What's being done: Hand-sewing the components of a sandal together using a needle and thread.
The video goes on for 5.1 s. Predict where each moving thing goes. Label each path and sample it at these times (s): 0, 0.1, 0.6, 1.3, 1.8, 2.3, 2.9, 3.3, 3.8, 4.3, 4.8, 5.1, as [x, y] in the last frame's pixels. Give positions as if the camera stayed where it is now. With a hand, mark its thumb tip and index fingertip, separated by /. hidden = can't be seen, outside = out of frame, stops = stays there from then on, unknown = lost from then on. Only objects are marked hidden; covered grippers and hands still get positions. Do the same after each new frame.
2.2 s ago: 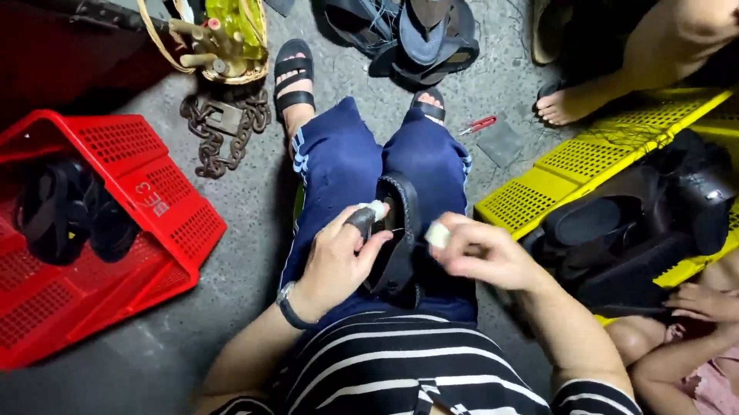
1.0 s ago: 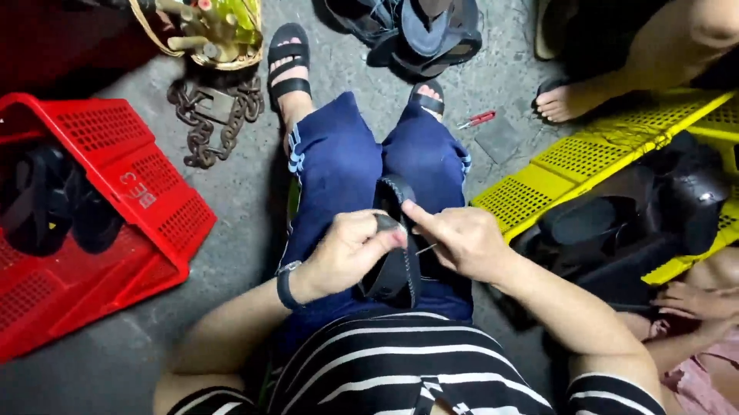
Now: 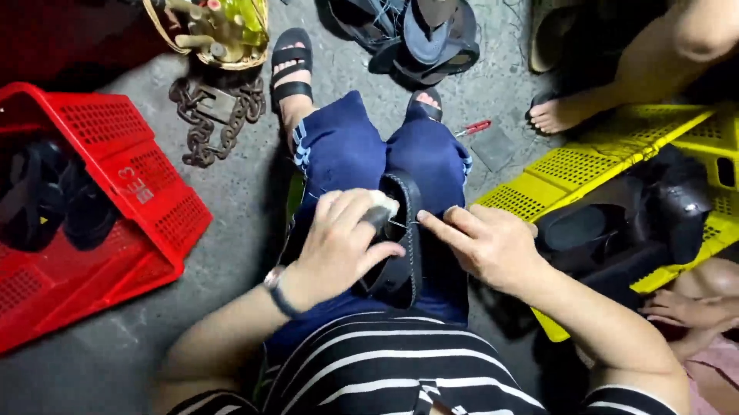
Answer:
sewing awl needle: [423, 224] [420, 222] [422, 220] [464, 225] [444, 223] [422, 222] [425, 225] [423, 224] [428, 222] [433, 220] [419, 219] [416, 220]
thin pale sewing thread: [398, 225] [396, 223] [326, 214] [434, 223] [358, 199] [399, 227] [402, 227] [404, 227] [388, 219] [374, 212] [401, 221] hidden
left hand: [406, 247]/[384, 221] [408, 248]/[386, 216] [408, 255]/[398, 243] [416, 238]/[413, 214] [409, 219]/[393, 236] [410, 238]/[393, 217] [413, 260]/[403, 249] [401, 230]/[394, 216] [426, 239]/[416, 216] [302, 192]/[293, 199] [415, 235]/[387, 221] [413, 237]/[383, 231]
right hand: [453, 232]/[423, 213] [452, 233]/[421, 210] [432, 228]/[420, 211] [501, 251]/[461, 207] [535, 312]/[515, 294] [456, 224]/[424, 210] [436, 230]/[423, 215] [443, 229]/[423, 215] [447, 249]/[427, 233] [461, 228]/[437, 212] [449, 229]/[417, 209] [441, 227]/[414, 209]

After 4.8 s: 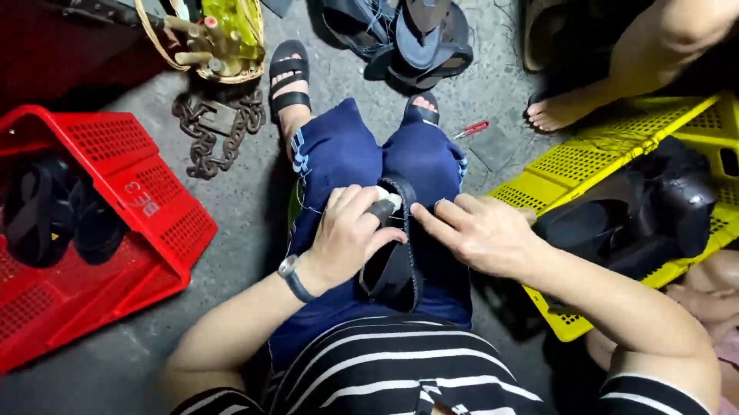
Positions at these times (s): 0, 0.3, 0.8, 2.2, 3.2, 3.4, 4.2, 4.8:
sewing awl needle: [416, 217] [413, 217] [398, 213] [442, 241] [413, 218] [415, 219] [466, 259] [517, 298]
thin pale sewing thread: [397, 219] hidden hidden [372, 211] [400, 218] [397, 224] [446, 247] [489, 267]
left hand: [412, 232]/[384, 219] [410, 233]/[380, 228] [379, 227]/[386, 220] [322, 196]/[308, 207] [393, 251]/[399, 243] [392, 227]/[392, 221] [424, 233]/[420, 200] [418, 231]/[419, 217]
right hand: [446, 226]/[414, 206] [438, 225]/[411, 207] [419, 223]/[394, 199] [468, 251]/[444, 229] [431, 226]/[418, 211] [428, 229]/[421, 216] [446, 251]/[423, 230] [551, 318]/[538, 302]

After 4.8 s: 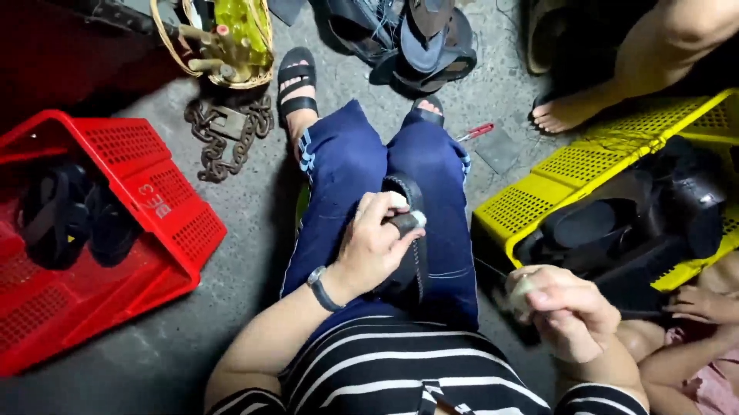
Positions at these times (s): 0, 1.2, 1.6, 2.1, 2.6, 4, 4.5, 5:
black sandal with stitched sole: [403, 244] [394, 240] [391, 239] [393, 242] [394, 242] [385, 246] stops
sewing awl needle: [516, 296] [412, 219] [410, 219] [408, 220] [433, 222] hidden hidden hidden
thin pale sewing thread: [487, 265] [392, 224] [392, 224] [335, 220] [415, 222] hidden hidden hidden
left hand: [417, 231]/[416, 217] [408, 247]/[397, 206] [407, 243]/[397, 203] [390, 249]/[392, 250] [401, 235]/[401, 219] [381, 205]/[382, 169] [397, 206]/[392, 172] [395, 206]/[392, 172]
right hand: [552, 316]/[537, 300] [456, 226]/[416, 211] [440, 233]/[409, 212] [424, 227]/[412, 216] [482, 236]/[446, 203] [421, 246]/[419, 232] [431, 242]/[428, 233] [426, 252]/[422, 250]

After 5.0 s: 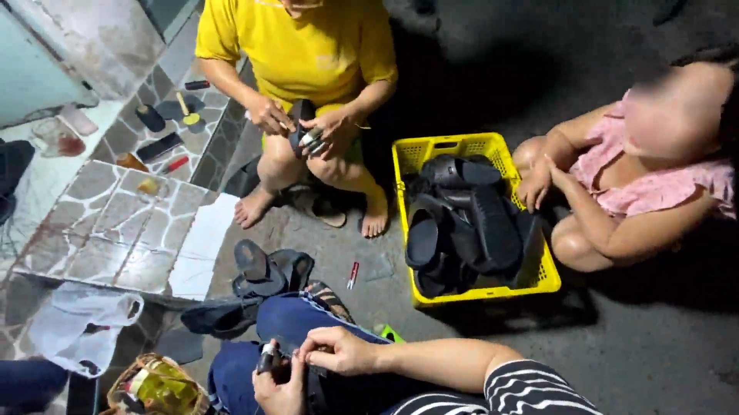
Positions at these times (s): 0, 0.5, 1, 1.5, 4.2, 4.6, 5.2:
black sandal with stitched sole: [309, 385] [303, 383] [296, 389] [298, 392] [290, 399] [292, 376] [274, 403]
left hand: [299, 357]/[272, 345] [291, 357]/[271, 342] [291, 371]/[270, 356] [293, 373]/[272, 354] [281, 398]/[254, 360] [286, 354]/[241, 334] [254, 393]/[217, 382]
right hand: [311, 359]/[307, 361] [301, 355]/[297, 356] [293, 365]/[291, 365] [292, 372]/[294, 372] [318, 369]/[307, 356] [321, 379]/[304, 358] [354, 336]/[341, 323]

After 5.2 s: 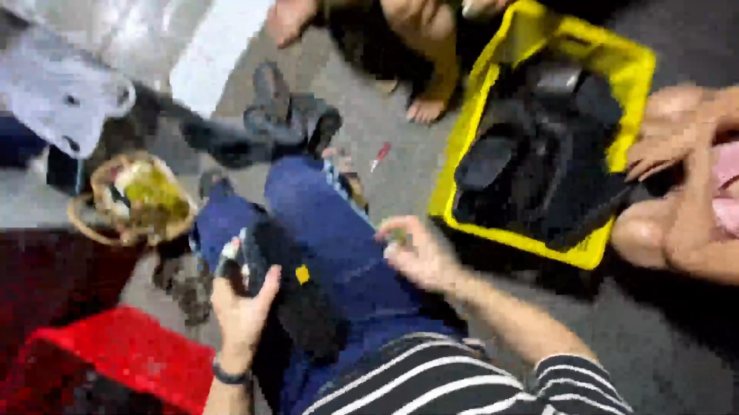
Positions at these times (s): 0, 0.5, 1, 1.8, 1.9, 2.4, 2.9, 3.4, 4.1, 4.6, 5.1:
black sandal with stitched sole: [292, 290] [288, 266] [291, 270] [272, 277] [271, 276] [277, 275] [289, 263] [287, 268] [289, 270] [287, 275] [281, 277]
sewing awl needle: hidden [398, 221] [367, 228] [282, 246] [273, 249] [356, 231] [400, 222] [407, 206] [286, 246] [282, 246] [273, 250]
left hand: [275, 274]/[237, 247] [290, 261]/[253, 228] [289, 263]/[249, 231] [292, 277]/[235, 225] [283, 282]/[238, 233] [276, 291]/[239, 243] [284, 283]/[245, 231] [279, 292]/[245, 239] [291, 283]/[259, 234] [288, 279]/[266, 239] [287, 281]/[267, 254]
right hand: [394, 258]/[384, 237] [412, 230]/[402, 220] [394, 230]/[400, 231] [309, 250]/[279, 237] [300, 251]/[270, 239] [390, 186]/[384, 166] [413, 228]/[406, 220] [411, 215]/[405, 196] [319, 244]/[280, 239] [317, 241]/[276, 240] [302, 248]/[259, 246]

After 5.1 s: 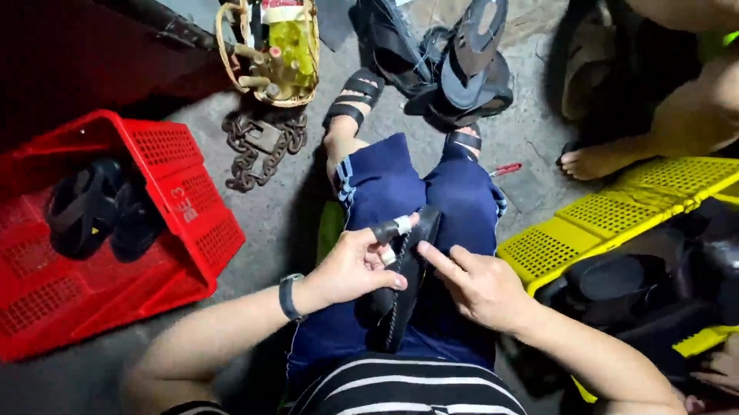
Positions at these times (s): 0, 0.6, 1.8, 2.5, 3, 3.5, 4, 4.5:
black sandal with stitched sole: [405, 280] [407, 272] [405, 268] [410, 269] [410, 268] [351, 266] [406, 272] [405, 269]
sewing awl needle: [420, 252] [434, 255] [423, 250] [433, 253] [431, 254] [436, 255] [436, 252] [436, 249]
thin pale sewing thread: hidden [403, 250] [386, 252] [404, 248] [405, 244] [413, 256] [417, 251] [421, 245]
left hand: [407, 288]/[404, 244] [409, 285]/[396, 258] [358, 263]/[354, 259] [396, 253]/[395, 240] [397, 243]/[403, 218] [344, 263]/[331, 224] [405, 263]/[395, 226] [391, 243]/[386, 206]
right hand: [442, 272]/[418, 242] [435, 276]/[431, 251] [433, 266]/[431, 246] [430, 264]/[432, 246] [437, 266]/[429, 240] [457, 287]/[448, 256] [459, 290]/[447, 290] [444, 274]/[438, 249]

